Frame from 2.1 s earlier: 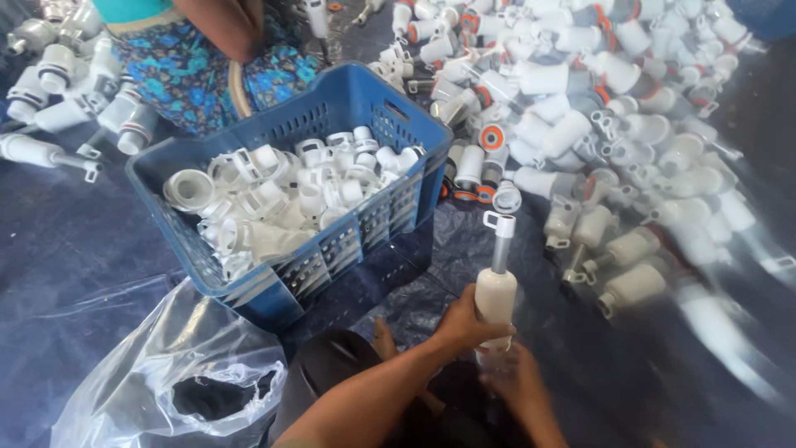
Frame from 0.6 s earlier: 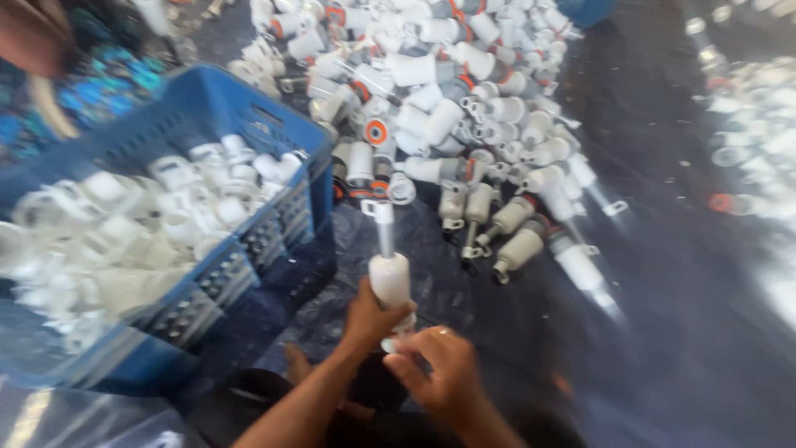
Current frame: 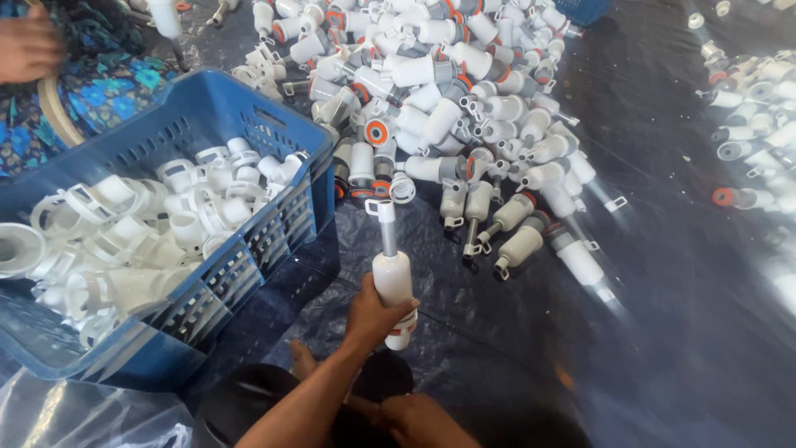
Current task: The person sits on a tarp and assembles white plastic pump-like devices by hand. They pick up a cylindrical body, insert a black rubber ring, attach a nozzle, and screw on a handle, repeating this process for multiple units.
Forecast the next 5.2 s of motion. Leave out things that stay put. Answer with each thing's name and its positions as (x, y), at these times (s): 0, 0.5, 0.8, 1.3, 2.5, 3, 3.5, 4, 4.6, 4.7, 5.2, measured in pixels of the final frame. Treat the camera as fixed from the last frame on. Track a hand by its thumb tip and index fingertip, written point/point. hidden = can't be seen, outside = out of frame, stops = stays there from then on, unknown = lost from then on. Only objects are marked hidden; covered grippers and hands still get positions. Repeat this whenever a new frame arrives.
left hand: (415, 302)/(385, 274) (415, 301)/(384, 273) (415, 301)/(385, 274) (414, 302)/(384, 275) (406, 305)/(373, 278) (405, 305)/(372, 278) (410, 308)/(375, 277) (404, 307)/(371, 280) (406, 306)/(369, 276) (401, 306)/(366, 281) (404, 313)/(368, 287)
right hand: (394, 426)/(379, 419) (378, 422)/(372, 415) (402, 402)/(428, 404) (401, 387)/(427, 401) (398, 377)/(424, 389) (399, 378)/(422, 389) (347, 422)/(362, 374) (342, 427)/(346, 421) (346, 431)/(357, 427) (340, 434)/(349, 424) outside/(320, 375)

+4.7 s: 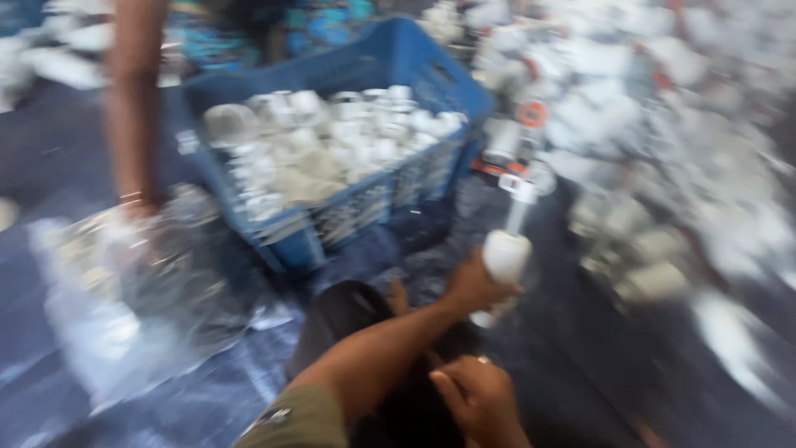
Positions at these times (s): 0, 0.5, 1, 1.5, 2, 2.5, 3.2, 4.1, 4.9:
white plastic pump assembly: (505, 254) (502, 258) (518, 254) (513, 250) (508, 257) (509, 252) (536, 291) (544, 306) (545, 307)
left hand: (519, 292)/(488, 257) (519, 300)/(488, 263) (529, 297)/(499, 262) (520, 288)/(490, 256) (520, 294)/(491, 260) (524, 291)/(492, 257) (541, 332)/(524, 284) (545, 353)/(528, 299) (554, 354)/(535, 297)
right hand: (434, 376)/(442, 372) (405, 389)/(464, 310) (459, 313)/(479, 276) (457, 314)/(515, 262) (485, 366)/(497, 354) (504, 355)/(535, 333) (501, 355)/(523, 334) (504, 360)/(518, 340) (506, 349)/(520, 340)

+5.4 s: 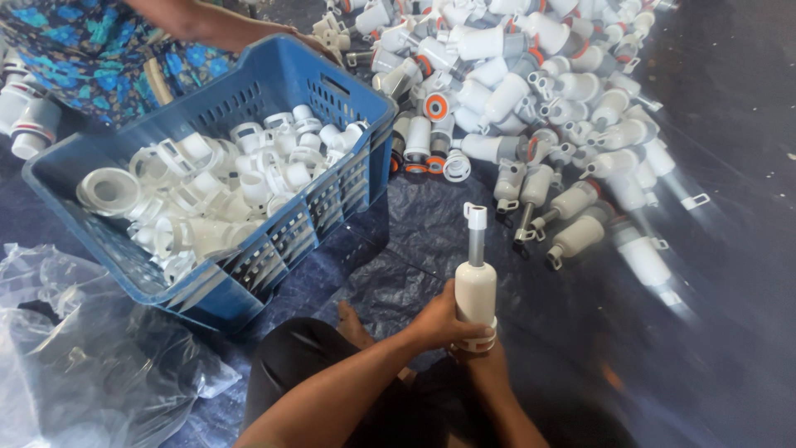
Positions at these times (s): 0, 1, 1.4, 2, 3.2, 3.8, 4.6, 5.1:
white plastic pump assembly: (475, 290) (459, 277) (458, 273) (459, 272) (468, 274) (469, 275) (459, 259) (461, 261)
left hand: (490, 335)/(464, 286) (476, 308)/(452, 273) (477, 306)/(450, 267) (480, 302)/(453, 269) (489, 312)/(463, 275) (487, 313)/(462, 277) (478, 290)/(452, 262) (482, 292)/(456, 262)
right hand: (451, 341)/(465, 329) (466, 346)/(491, 328) (486, 342)/(511, 373) (455, 352)/(482, 323) (462, 346)/(469, 318) (459, 344)/(472, 315) (504, 355)/(523, 363) (470, 337)/(493, 316)

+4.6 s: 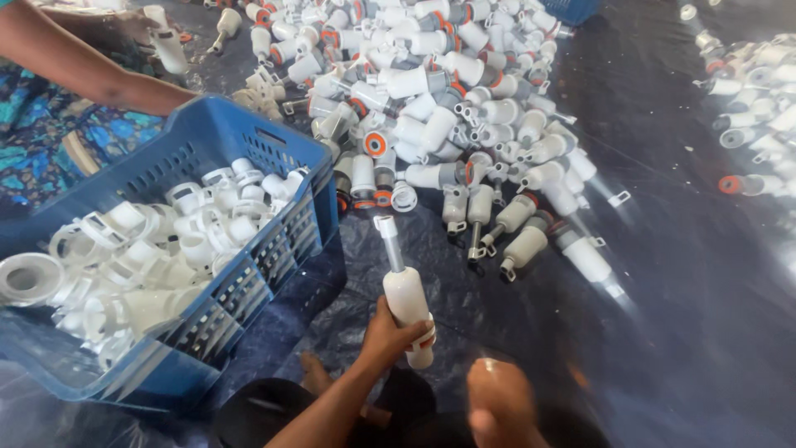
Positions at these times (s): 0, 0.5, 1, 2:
right hand: (461, 383)/(480, 387) (429, 371)/(448, 345) (425, 376)/(444, 349) (419, 378)/(435, 352)

